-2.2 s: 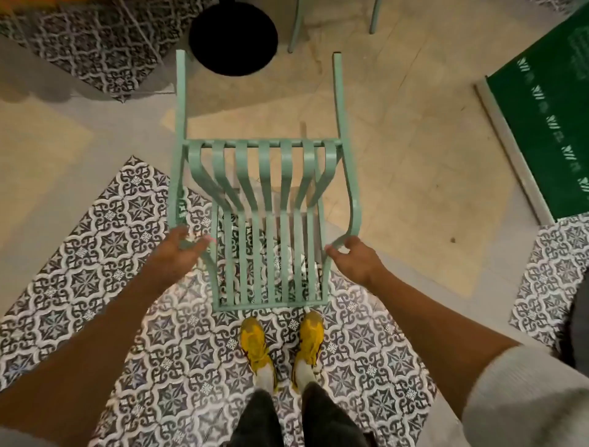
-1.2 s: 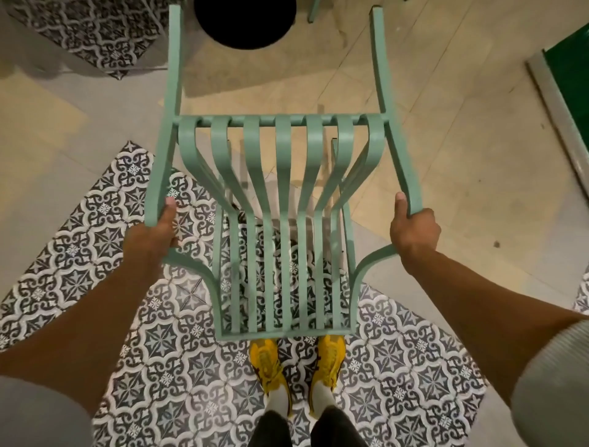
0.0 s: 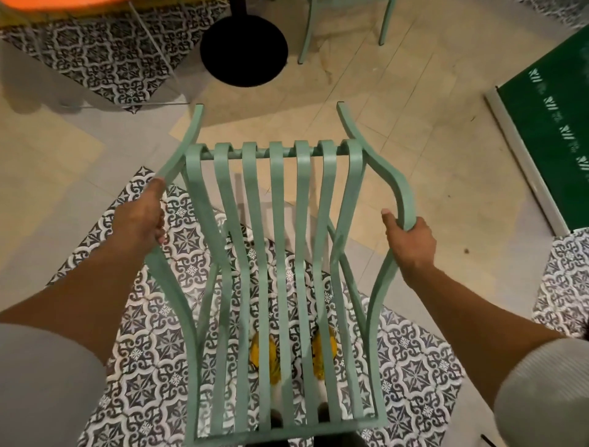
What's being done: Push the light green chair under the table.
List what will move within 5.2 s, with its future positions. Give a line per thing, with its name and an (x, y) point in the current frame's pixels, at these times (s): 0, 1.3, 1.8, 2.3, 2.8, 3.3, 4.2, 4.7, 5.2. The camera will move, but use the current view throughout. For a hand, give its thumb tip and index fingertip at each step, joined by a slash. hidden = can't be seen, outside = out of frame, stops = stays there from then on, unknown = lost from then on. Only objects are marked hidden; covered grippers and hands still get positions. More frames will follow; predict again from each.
light green slatted chair: (281, 263) (284, 283) (287, 292) (284, 293) (284, 292) (284, 294) (282, 279) (283, 280) (291, 319)
left hand: (161, 175)/(162, 209) (175, 260)/(172, 267) (178, 258)/(173, 264) (188, 258)/(187, 284) (187, 311)/(183, 334) (186, 304)/(172, 320) (181, 281)/(167, 287) (199, 298)/(185, 273) outside/(257, 376)
right hand: (388, 208)/(395, 225) (391, 244)/(391, 253) (376, 277)/(382, 286) (376, 285)/(382, 311) (378, 287)/(389, 309) (387, 286)/(399, 296) (377, 257)/(388, 257) (354, 267)/(365, 253) (354, 440)/(370, 367)

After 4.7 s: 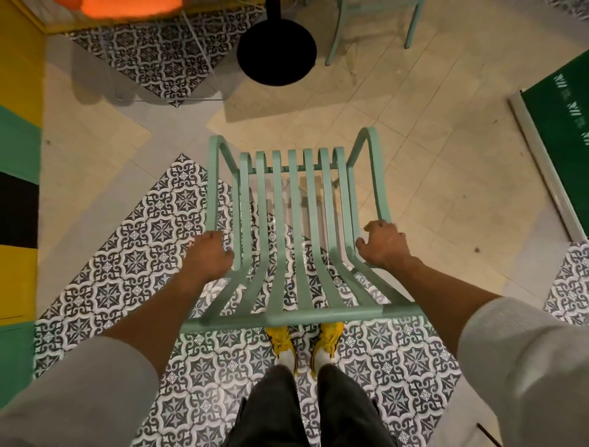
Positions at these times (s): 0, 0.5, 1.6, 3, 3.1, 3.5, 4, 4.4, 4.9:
light green slatted chair: (297, 244) (297, 235) (301, 211) (300, 118) (299, 114) (293, 95) (288, 76) (288, 70) (287, 66)
left hand: (231, 252)/(220, 233) (299, 350)/(273, 304) (270, 275)/(288, 250) (285, 108)/(294, 96) (281, 101)/(290, 91) (267, 68)/(279, 63) (263, 38)/(274, 33) (264, 29)/(273, 26) (289, 24)/(275, 21)
right hand: (357, 237)/(368, 229) (340, 341)/(360, 306) (351, 267)/(345, 245) (354, 91)/(347, 85) (351, 87)/(345, 81) (334, 56)/(331, 53) (331, 25)/(325, 25) (331, 15)/(325, 15) (324, 14)/(330, 9)

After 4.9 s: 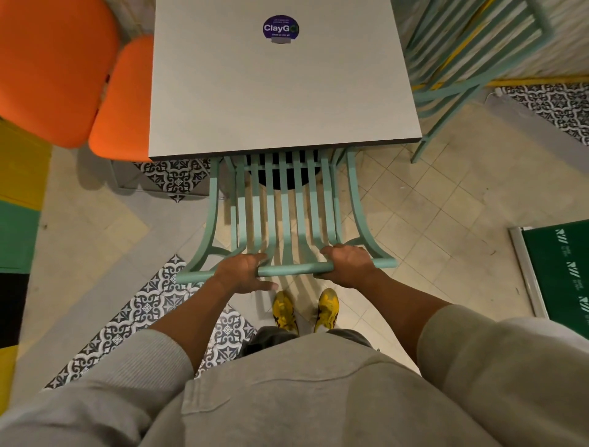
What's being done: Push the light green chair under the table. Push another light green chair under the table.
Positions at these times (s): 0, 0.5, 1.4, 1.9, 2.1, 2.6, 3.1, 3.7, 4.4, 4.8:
light green slatted chair: (285, 219) (296, 214) (402, 157) stops
light green slatted chair: (446, 66) (446, 66) (446, 66) (446, 66) (446, 66) (446, 66) (449, 38) (427, 59) (418, 64) (418, 64)
left hand: (277, 285)/(267, 255) (341, 282)/(321, 239) (534, 289)/(475, 244) outside/(533, 172) outside/(556, 126) outside/(579, 32) outside/(546, 10) (544, 16)/(517, 18) (527, 15)/(516, 19) (529, 18)/(513, 19)
right hand: (314, 274)/(324, 250) (364, 271)/(386, 248) (557, 295)/(568, 279) outside outside outside outside outside outside outside

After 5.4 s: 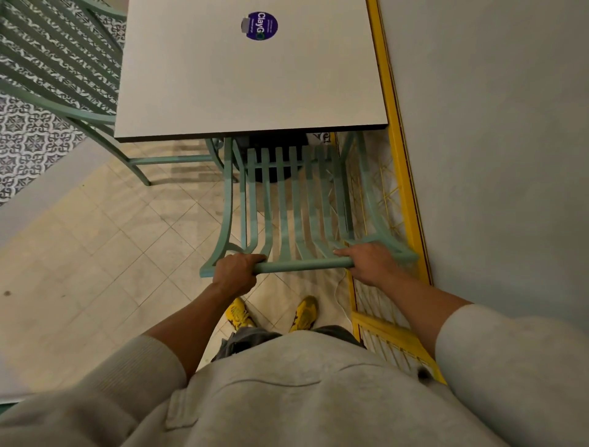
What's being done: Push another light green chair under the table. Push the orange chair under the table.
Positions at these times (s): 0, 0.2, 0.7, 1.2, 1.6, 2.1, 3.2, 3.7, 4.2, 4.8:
light green slatted chair: (297, 212) (298, 210) (298, 208) (292, 198) (292, 198) (292, 198) hidden hidden hidden hidden
left hand: (254, 268)/(263, 252) (253, 266)/(262, 249) (256, 268)/(261, 251) (234, 281)/(208, 249) (140, 282)/(133, 263) outside outside outside outside outside
right hand: (345, 264)/(334, 246) (345, 262)/(333, 244) (341, 266)/(337, 243) (259, 275)/(275, 236) (165, 269)/(191, 234) (29, 244)/(62, 207) outside outside outside outside

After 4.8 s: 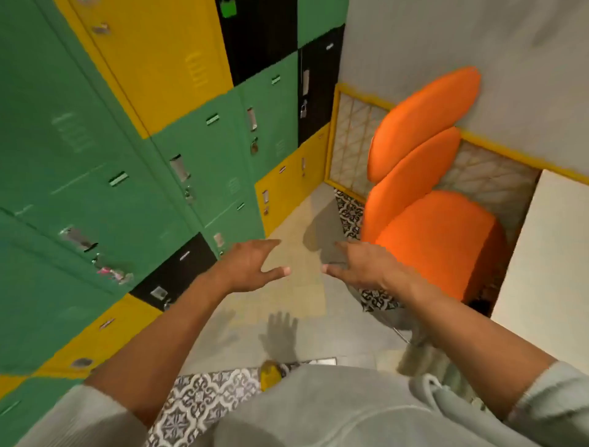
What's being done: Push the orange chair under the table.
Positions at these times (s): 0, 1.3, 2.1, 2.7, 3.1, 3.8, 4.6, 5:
orange padded chair: (423, 203) (423, 203) (433, 189) (432, 177) (434, 168) (433, 156) (450, 143) (452, 132)
left hand: (290, 271)/(280, 241) (405, 77)/(439, 82) (424, 82)/(443, 104) (426, 84)/(445, 100) (423, 82)/(442, 99) (417, 89)/(435, 101) (434, 92)/(453, 106) (434, 92)/(449, 102)
right hand: (322, 268)/(336, 243) (405, 88)/(433, 98) (415, 85)/(413, 116) (417, 92)/(413, 118) (414, 92)/(410, 118) (412, 95)/(409, 123) (427, 98)/(427, 130) (425, 98)/(427, 130)

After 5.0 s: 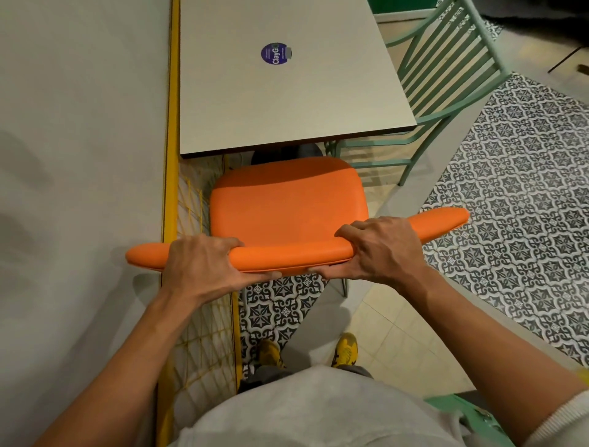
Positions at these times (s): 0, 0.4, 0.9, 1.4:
orange padded chair: (290, 221) (283, 225) (315, 230) (388, 236)
left hand: (278, 273)/(241, 254) (279, 275)/(241, 256) (325, 284)/(299, 238) (521, 270)/(503, 220)
right hand: (316, 271)/(346, 239) (315, 268)/(346, 239) (356, 266)/(375, 231) (513, 283)/(527, 263)

